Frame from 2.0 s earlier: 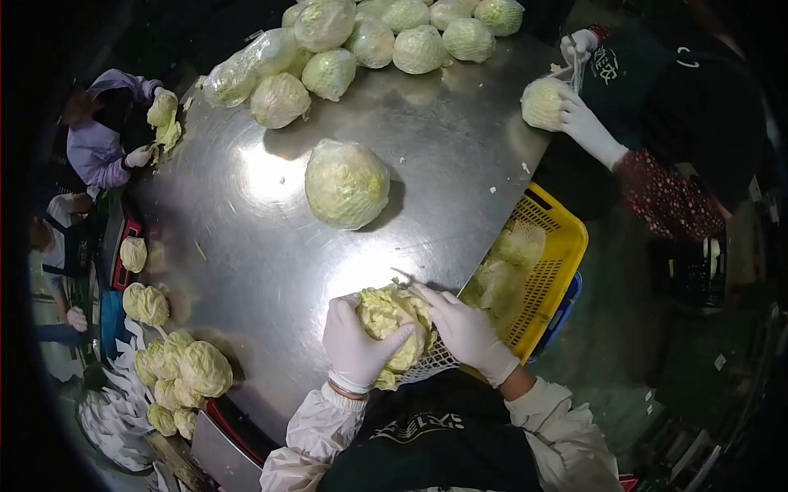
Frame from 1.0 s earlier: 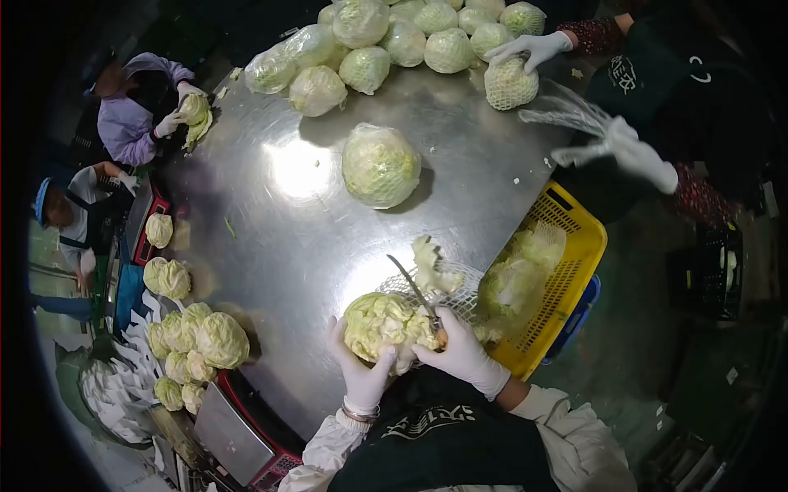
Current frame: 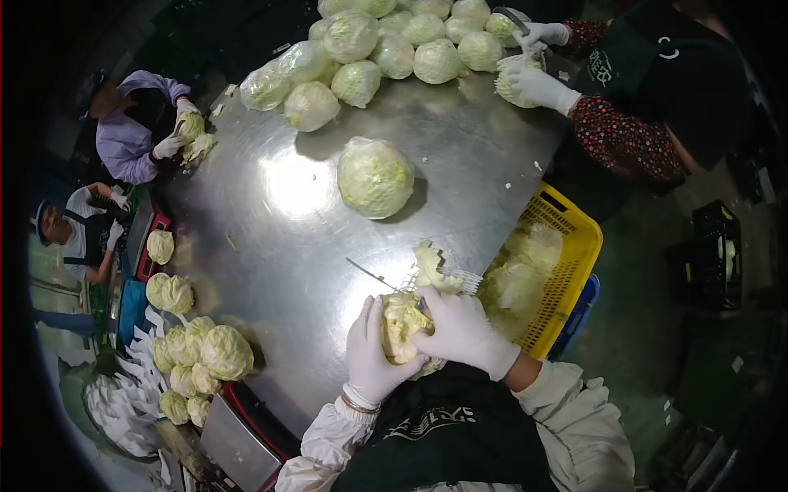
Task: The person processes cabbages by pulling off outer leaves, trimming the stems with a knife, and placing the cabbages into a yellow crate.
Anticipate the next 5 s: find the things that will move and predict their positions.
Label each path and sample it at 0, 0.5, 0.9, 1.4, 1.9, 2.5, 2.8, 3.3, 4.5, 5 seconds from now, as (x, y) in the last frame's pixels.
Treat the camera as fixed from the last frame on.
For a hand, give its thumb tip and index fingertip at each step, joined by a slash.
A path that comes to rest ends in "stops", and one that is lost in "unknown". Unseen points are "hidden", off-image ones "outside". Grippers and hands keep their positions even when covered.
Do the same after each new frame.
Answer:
pale green cabbage: (401, 328) (394, 339) (406, 335) (416, 337) (426, 337) (409, 333) (413, 334) (416, 334) (389, 362) (357, 361)
curved knife: (379, 279) (496, 224) (410, 289) (431, 301) (445, 254) (407, 303) (414, 304) (470, 255) (363, 299) (434, 258)
ragged cabbage leaf: (432, 267) (432, 267) (432, 267) (432, 267) (432, 267) (432, 267) (432, 267) (432, 267) (432, 267) (478, 247)
left hand: (422, 354)/(379, 298) (392, 379)/(364, 311) (418, 359)/(383, 312) (436, 371)/(424, 335) (433, 369)/(418, 351) (418, 358)/(396, 327) (426, 366)/(416, 331) (414, 356)/(404, 322) (401, 386)/(367, 337) (352, 389)/(338, 348)
right hand: (419, 330)/(425, 298) (487, 262)/(493, 248) (432, 327)/(432, 297) (429, 325)/(433, 293) (474, 273)/(480, 267) (428, 348)/(433, 315) (443, 348)/(437, 319) (464, 307)/(477, 257) (387, 331)/(390, 327) (422, 290)/(431, 263)

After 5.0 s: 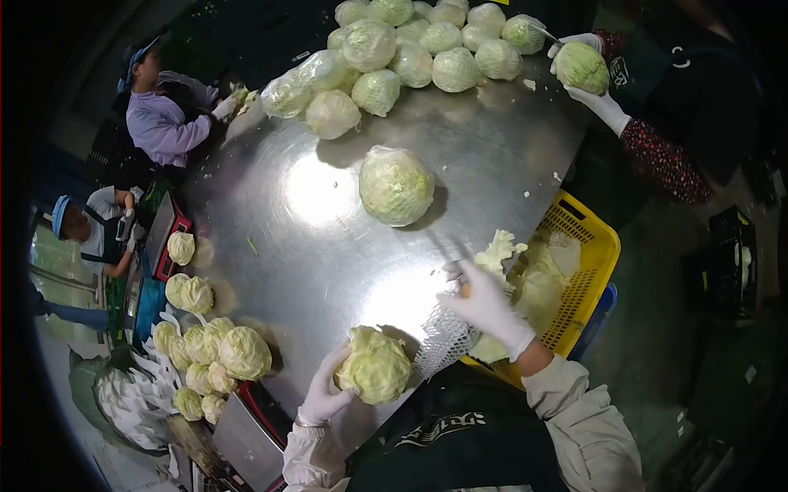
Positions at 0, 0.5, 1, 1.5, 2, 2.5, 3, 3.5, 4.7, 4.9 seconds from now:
pale green cabbage: (374, 364) (345, 358) (347, 345) (344, 340) (331, 348) (210, 371) (173, 403) (184, 402) stops
large pale green cabbage: (396, 186) (396, 186) (396, 186) (396, 186) (396, 186) (396, 186) (396, 186) (396, 186) (401, 252) (410, 319)
curved knife: (453, 264) (444, 265) (375, 327) (370, 334) (387, 273) (451, 289) (460, 319) (350, 331) (512, 336) (463, 340)
white foam net sleeve: (443, 338) (466, 343) (480, 320) (480, 320) (480, 320) hidden hidden hidden hidden hidden
white foam net sleeve: (399, 193) (399, 193) (399, 193) (399, 193) (399, 193) (399, 193) (399, 193) (399, 193) (406, 253) (413, 319)
left hand: (368, 391)/(356, 350) (335, 373)/(306, 340) (371, 369)/(310, 328) (359, 364)/(314, 320) (312, 358)/(309, 327) (183, 393)/(195, 365) (164, 399)/(174, 421) (169, 388)/(162, 405) (396, 271)/(371, 223) (408, 351)/(391, 287)
right hand: (440, 295)/(450, 269) (439, 302)/(449, 296) (367, 341)/(371, 321) (367, 351)/(362, 322) (398, 305)/(402, 298) (462, 314)/(464, 292) (447, 361)/(450, 347) (352, 368)/(351, 356) (515, 370)/(524, 347) (487, 376)/(486, 342)

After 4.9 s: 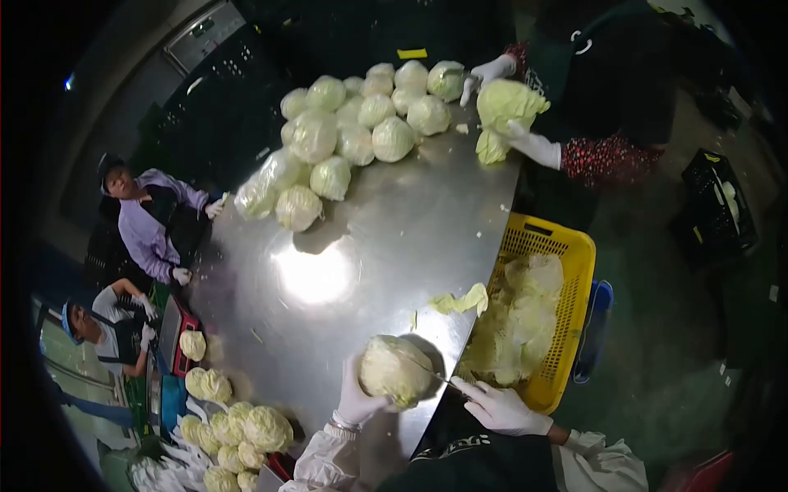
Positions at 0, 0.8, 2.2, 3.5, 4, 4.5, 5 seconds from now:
large pale green cabbage: (396, 370) (409, 379) (410, 399) (374, 417) (385, 411) (363, 422) (362, 417)
curved knife: (441, 378) (451, 295) (403, 348) (392, 335) (351, 387) (380, 334) (390, 366)
white foam net sleeve: (399, 370) (412, 379) (422, 395) (386, 415) (406, 407) (396, 402) (413, 393)
left hand: (394, 396)/(369, 347) (423, 407)/(395, 372) (416, 403)/(411, 397) (368, 424)/(334, 407) (384, 420)/(341, 396) (356, 432)/(334, 417) (338, 421)/(321, 408)
right hand: (471, 403)/(463, 375) (459, 325)/(458, 306) (427, 366)/(430, 359) (402, 364)/(409, 352) (370, 394)/(373, 386) (388, 352)/(400, 341) (402, 387)/(410, 380)

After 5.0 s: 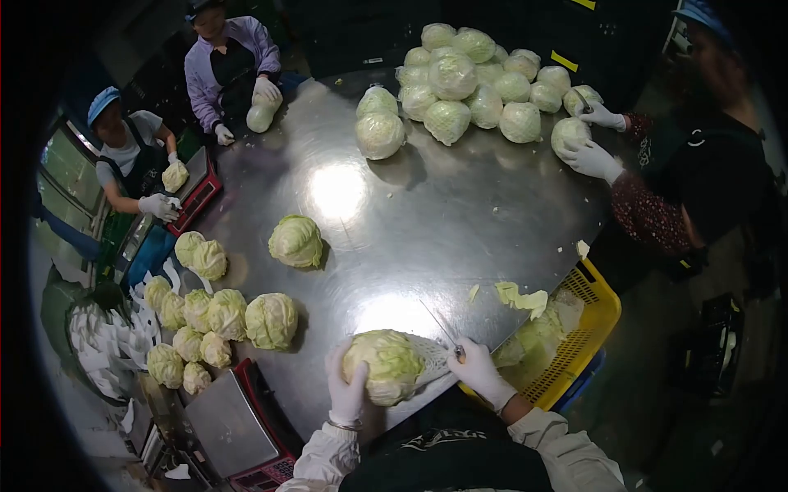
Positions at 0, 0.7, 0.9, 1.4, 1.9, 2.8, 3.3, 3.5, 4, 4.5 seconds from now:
large pale green cabbage: (383, 367) (368, 376) (377, 374) (357, 359) (405, 369) (474, 344) (482, 329) (482, 327) (471, 333) (456, 364)
curved knife: (443, 328) (487, 319) (501, 316) (607, 319) (508, 366) (477, 364) (492, 336) (495, 344) (488, 327) (495, 335)
white foam net sleeve: (428, 360) (423, 364) (432, 366) (516, 370) (545, 336) stops
left hand: (368, 365)/(353, 343) (372, 403)/(356, 347) (381, 404)/(359, 343) (318, 351)/(351, 337) (365, 366)/(409, 363) (471, 337)/(464, 331) (480, 327)/(473, 312) (482, 327)/(474, 310) (475, 317)/(465, 304) (453, 377)/(441, 355)
right hand: (447, 355)/(456, 350) (466, 345)/(471, 339) (481, 345)/(487, 341) (587, 342)/(591, 342) (491, 382)/(502, 345) (487, 396)/(497, 380) (505, 371)/(512, 367) (507, 374)/(516, 371) (496, 348)/(498, 342) (501, 366)/(502, 362)

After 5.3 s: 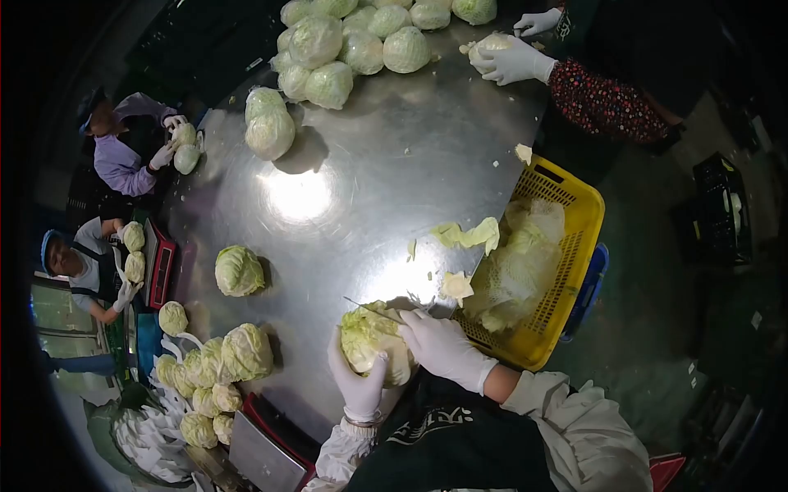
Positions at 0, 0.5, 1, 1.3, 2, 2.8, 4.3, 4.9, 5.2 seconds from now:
large pale green cabbage: (376, 342) (346, 369) (341, 344) (351, 330) (372, 328) (347, 348) (366, 343) (368, 328) (368, 336)
curved knife: (379, 315) (468, 233) (349, 332) (357, 331) (356, 327) (355, 323) hidden (358, 311) (350, 314)
torn cabbage leaf: (392, 320) (454, 236) (488, 186) stops
broad cupped cabbage leaf: hidden hidden hidden hidden (358, 279) (435, 247) stops
left hand: (383, 355)/(341, 328) (326, 387)/(307, 352) (353, 365)/(300, 334) (366, 344)/(317, 317) (386, 343)/(327, 316) (363, 370)/(312, 343) (387, 379)/(340, 323) (392, 350)/(346, 308) (387, 364)/(346, 315)
right hand: (406, 329)/(405, 305) (468, 256)/(479, 232) (381, 354)/(374, 313) (389, 346)/(377, 312) (388, 272)/(388, 255) (382, 353)/(378, 324) (383, 349)/(372, 298) (392, 320)/(371, 291) (387, 343)/(367, 300)

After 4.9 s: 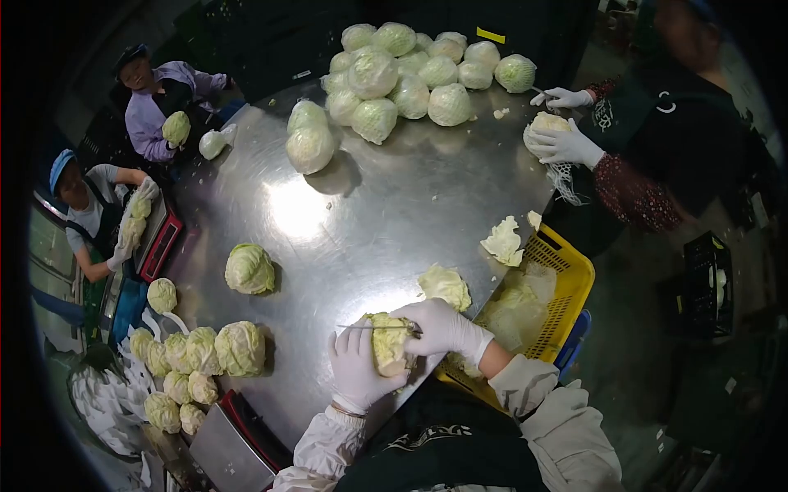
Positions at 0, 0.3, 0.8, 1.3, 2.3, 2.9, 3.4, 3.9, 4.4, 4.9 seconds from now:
large pale green cabbage: (385, 344) (385, 351) (384, 360) (376, 355) (366, 356) (380, 362) (383, 354) (387, 346) (390, 337) (384, 341)
curved knife: (379, 327) (375, 328) (445, 240) (387, 304) (409, 322) (377, 312) (394, 313) (413, 313) (432, 313) (389, 349)
left hand: (403, 368)/(370, 323) (395, 380)/(368, 329) (389, 397)/(373, 345) (391, 381)/(364, 342) (381, 382)/(367, 347) (390, 387)/(377, 352) unknown
right hand: (409, 340)/(394, 312) (404, 359)/(392, 318) (442, 276)/(443, 263) (411, 320)/(406, 308) (404, 362)/(407, 350) (389, 351)/(393, 333) unknown

